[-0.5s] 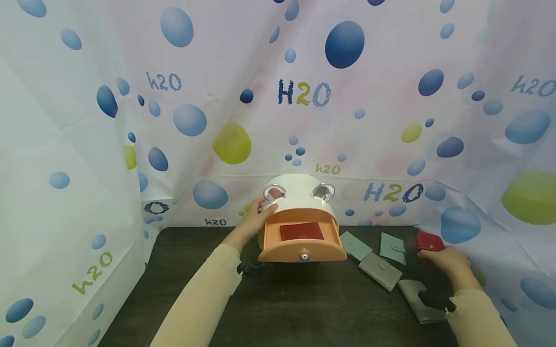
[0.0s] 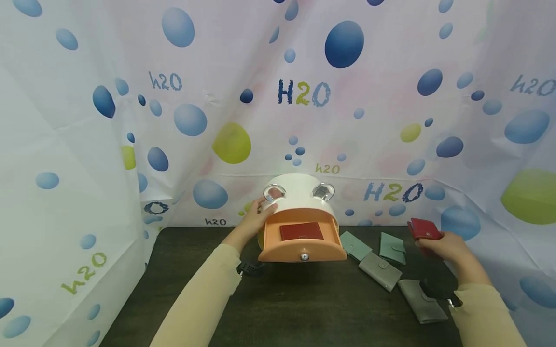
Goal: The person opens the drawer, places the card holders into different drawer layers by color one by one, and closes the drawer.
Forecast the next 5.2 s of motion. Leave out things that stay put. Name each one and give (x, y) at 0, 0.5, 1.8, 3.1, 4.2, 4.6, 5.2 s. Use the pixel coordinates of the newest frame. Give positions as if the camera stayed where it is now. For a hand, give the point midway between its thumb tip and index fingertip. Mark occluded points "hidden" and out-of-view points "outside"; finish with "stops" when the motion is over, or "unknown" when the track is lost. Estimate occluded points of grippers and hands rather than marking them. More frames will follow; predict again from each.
red card holder with snap: (425, 229) (412, 223) (372, 201) (334, 194) (309, 207) (303, 212) (301, 216)
right hand: (430, 240) (417, 231) (375, 207) (339, 198) (311, 209) (306, 214) (304, 215)

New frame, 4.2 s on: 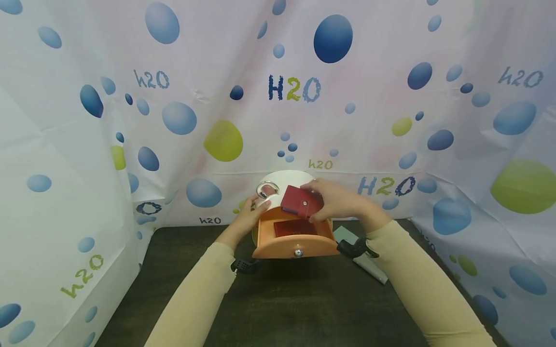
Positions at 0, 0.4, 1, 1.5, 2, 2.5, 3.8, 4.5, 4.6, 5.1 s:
red card holder with snap: (301, 202) (296, 208) (293, 212) (294, 226) stops
right hand: (304, 205) (299, 210) (297, 211) (299, 210) (301, 212) (304, 217) (309, 239) (305, 253) (303, 255) (298, 258)

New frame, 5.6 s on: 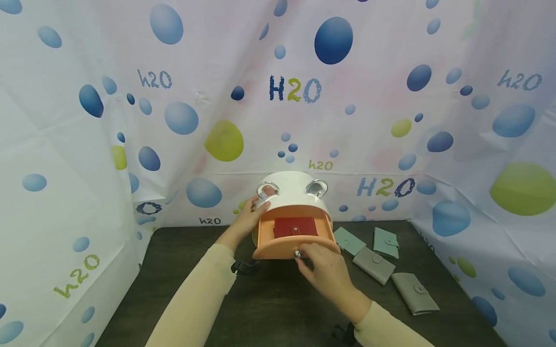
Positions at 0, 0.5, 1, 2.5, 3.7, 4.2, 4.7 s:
orange drawer: (296, 244) (295, 241) (295, 236) (293, 220) stops
right hand: (297, 258) (296, 255) (296, 248) (293, 227) (292, 223) (296, 226) (299, 234)

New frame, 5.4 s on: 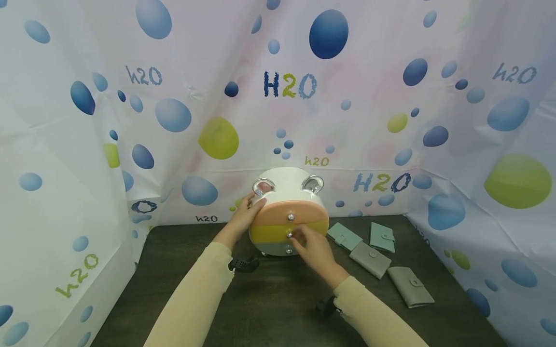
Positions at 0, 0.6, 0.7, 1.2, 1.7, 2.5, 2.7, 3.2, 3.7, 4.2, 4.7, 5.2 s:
yellow drawer: (287, 234) (287, 234) (287, 234) (287, 234) (287, 234) (288, 237) (288, 238) (289, 240) (290, 243) (291, 245) stops
right hand: (291, 238) (288, 239) (288, 239) (288, 238) (289, 239) (290, 242) (290, 245) (290, 250) (291, 257) (292, 262) (293, 267) (292, 269)

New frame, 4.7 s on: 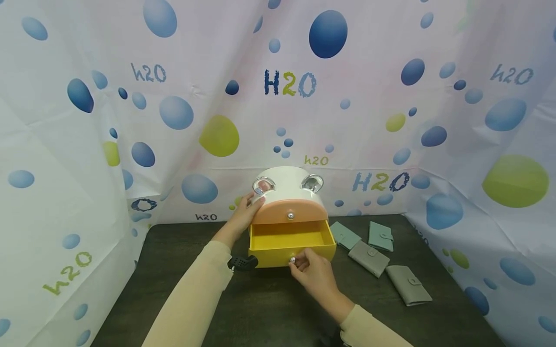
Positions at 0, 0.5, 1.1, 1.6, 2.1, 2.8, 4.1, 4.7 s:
right hand: (293, 265) (292, 267) (292, 270) (292, 270) (292, 270) (293, 270) (324, 253) (345, 241)

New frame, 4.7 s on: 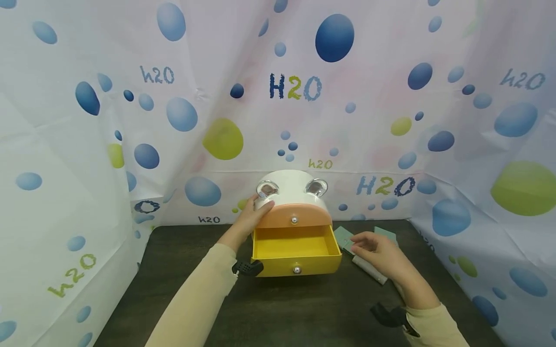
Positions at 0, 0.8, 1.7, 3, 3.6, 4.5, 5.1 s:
gray card holder: (370, 269) (370, 269) (370, 262) (368, 261) (374, 247) (370, 218) (361, 210)
right hand: (350, 246) (373, 243) (373, 252) (372, 265) (378, 253) (372, 224) (362, 215)

